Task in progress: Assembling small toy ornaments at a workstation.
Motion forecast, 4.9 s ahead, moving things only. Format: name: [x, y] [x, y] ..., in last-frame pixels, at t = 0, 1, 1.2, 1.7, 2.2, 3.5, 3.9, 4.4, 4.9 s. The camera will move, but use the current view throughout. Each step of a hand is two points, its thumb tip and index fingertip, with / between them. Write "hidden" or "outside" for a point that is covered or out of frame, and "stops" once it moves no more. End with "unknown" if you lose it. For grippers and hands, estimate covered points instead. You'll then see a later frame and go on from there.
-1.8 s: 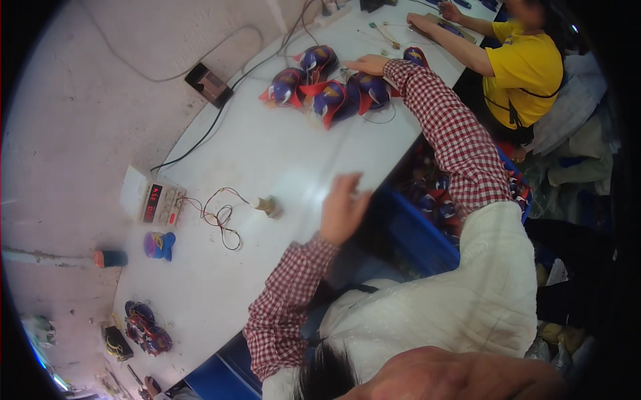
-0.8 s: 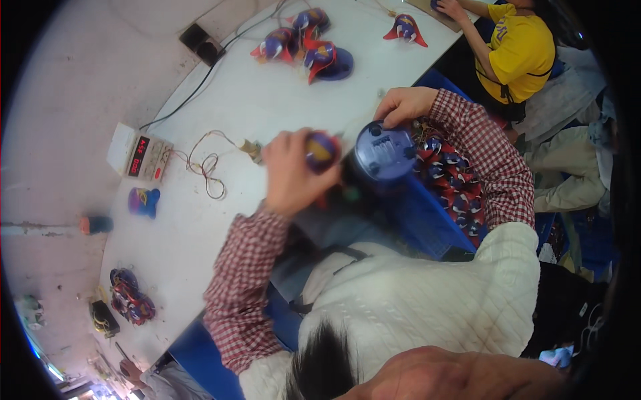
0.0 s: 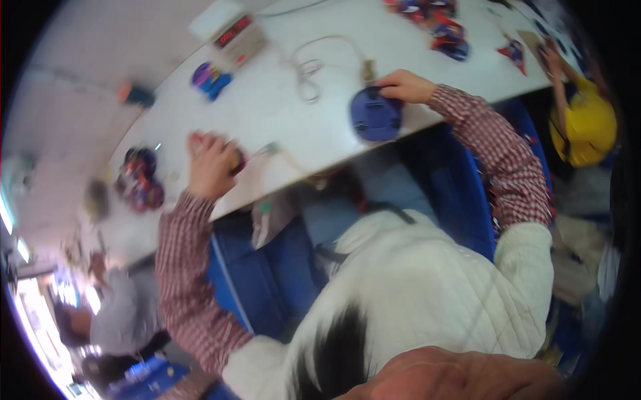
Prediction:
purple and red winged toy shell: [230, 158] [216, 149] [223, 153] stops
round purple toy base: [376, 114] [356, 124] [356, 124] [351, 123] [335, 131] [350, 119] stops
beige wired test plug: [369, 71] [370, 67] [356, 75] [352, 114] [334, 127] [350, 116] stops
small green circuit board with wires: [270, 149] [262, 167] stops
left hand: [227, 171]/[231, 147] [263, 155]/[260, 131] [325, 124]/[315, 115] [328, 120]/[324, 117] [314, 129]/[312, 126] [255, 236]/[253, 231] [245, 228]/[246, 220] [243, 219]/[245, 212] [247, 220]/[252, 213]
right hand: [384, 95]/[375, 95] [365, 73]/[368, 62] [355, 79]/[356, 74] [356, 120]/[351, 109] [335, 137]/[334, 125] [317, 214]/[316, 209] [292, 168]/[289, 166] [269, 160]/[276, 156] [267, 161]/[271, 158]

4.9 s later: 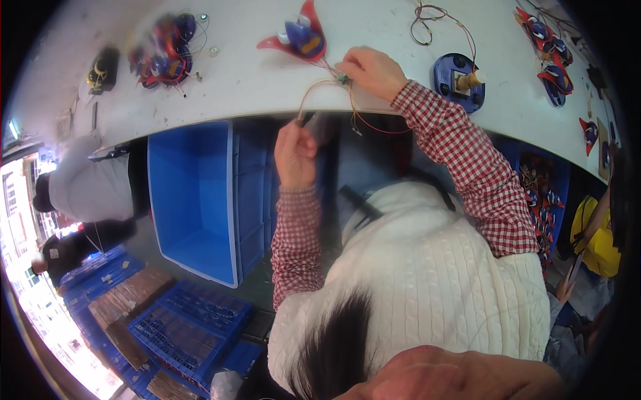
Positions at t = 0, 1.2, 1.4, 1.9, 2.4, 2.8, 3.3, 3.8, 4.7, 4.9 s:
small green circuit board with wires: [343, 78] [345, 81] [345, 81] [349, 79] [355, 78] [360, 77] [356, 73] [357, 70] [362, 56] [362, 55]
left hand: [290, 126]/[297, 121] [308, 125]/[312, 122] [322, 132]/[319, 126] [349, 137]/[347, 131] [350, 128]/[348, 122] [357, 157]/[357, 152] [350, 158]/[346, 149] [304, 126]/[301, 116] [340, 124]/[342, 113] [341, 124]/[344, 113]
right hand: [345, 73]/[350, 72] [343, 73]/[350, 73] [341, 77]/[350, 76] [327, 88]/[339, 82] [321, 76]/[330, 69] [352, 113]/[354, 104] [379, 161]/[377, 147] [389, 153]/[382, 150] [370, 127]/[362, 121] [371, 124]/[363, 119]

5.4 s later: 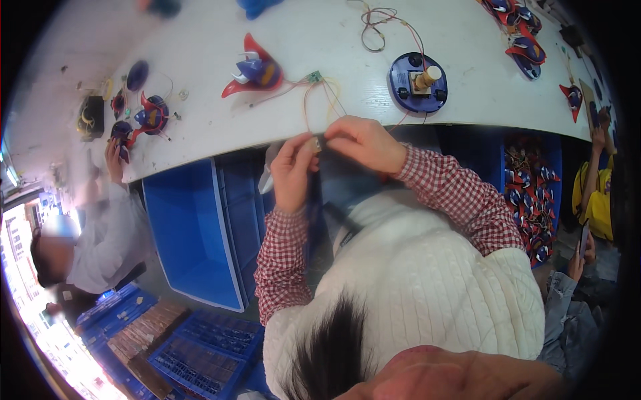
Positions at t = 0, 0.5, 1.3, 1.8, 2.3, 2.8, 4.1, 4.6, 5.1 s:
purple and red winged toy shell: [256, 71] [256, 71] [256, 71] [256, 71] [256, 71] [256, 71] [256, 71] [256, 71] [278, 69]
beige wired test plug: [425, 79] [425, 79] [425, 79] [425, 79] [425, 79] [414, 75] [452, 33] [457, 43] [457, 43]
small green circuit board with wires: [314, 77] [319, 76] [313, 79] [311, 79] [310, 103] [329, 116] [329, 116] [329, 116] hidden
left hand: [309, 148]/[311, 137] [314, 147]/[316, 139] [299, 140]/[306, 135] [299, 139]/[305, 135] [282, 142]/[272, 126] [373, 120]/[347, 69] [395, 115]/[377, 71] [287, 125]/[251, 113] [300, 78]/[261, 79]
right hand: [339, 146]/[331, 140] [323, 149]/[321, 146] [308, 145]/[311, 143] [307, 145]/[310, 144] [321, 159]/[323, 150] [392, 92]/[417, 55] [437, 30]/[444, 31] [485, 46]/[494, 34] [321, 120]/[325, 112]

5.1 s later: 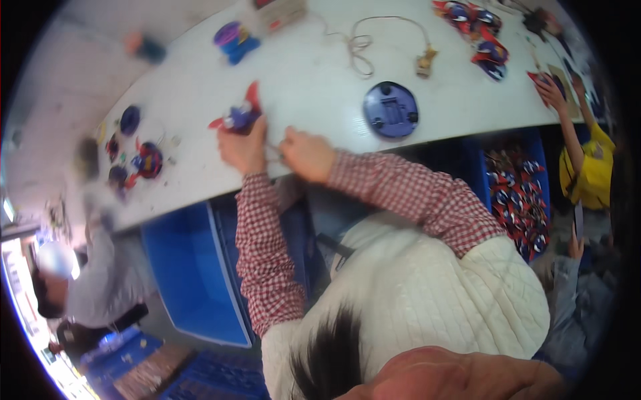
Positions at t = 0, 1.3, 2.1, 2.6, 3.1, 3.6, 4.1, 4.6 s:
purple and red winged toy shell: [240, 117] [322, 105] [198, 119] [163, 102] [147, 113] [147, 104] stops
round purple toy base: [391, 110] [346, 104] [213, 119] [174, 108] [150, 115] stops
purple and red winged toy shell: [490, 53] [490, 53] [490, 53] [490, 53] [490, 53] [490, 53] [482, 44] [473, 33]
round purple toy base: [494, 68] [494, 68] [494, 68] [494, 68] [494, 68] [494, 68] [477, 61] [484, 63]
left hand: [264, 121]/[232, 125] [332, 128]/[312, 99] [189, 129]/[188, 116] [173, 101]/[165, 106] [147, 104]/[144, 130] [204, 84]/[194, 79] [470, 65]/[495, 46] [471, 57]/[489, 42]
right hand: [287, 158]/[290, 150] [343, 102]/[341, 92] [284, 122]/[283, 96] [352, 129]/[357, 116] [348, 130]/[353, 121] [447, 91]/[454, 82] [474, 75]/[478, 66] [480, 71]/[489, 67]

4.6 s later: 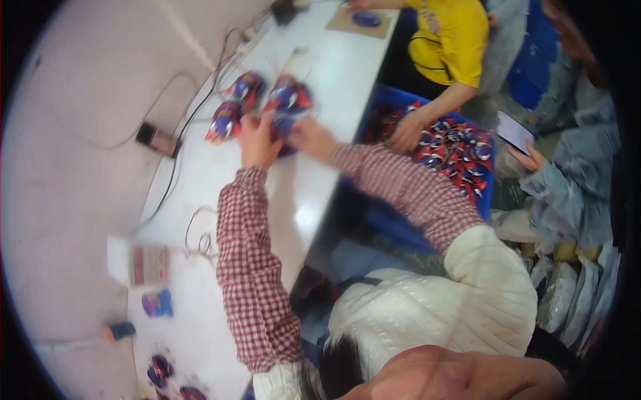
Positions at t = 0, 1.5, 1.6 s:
purple and red winged toy shell: [256, 125] [239, 259] [238, 261]
round purple toy base: [285, 134] [304, 168] [304, 168]
left hand: [276, 140]/[271, 114] [240, 259]/[220, 251] [240, 263]/[220, 255]
right hand: [292, 139]/[293, 128] [311, 181]/[309, 147] [311, 182]/[308, 148]

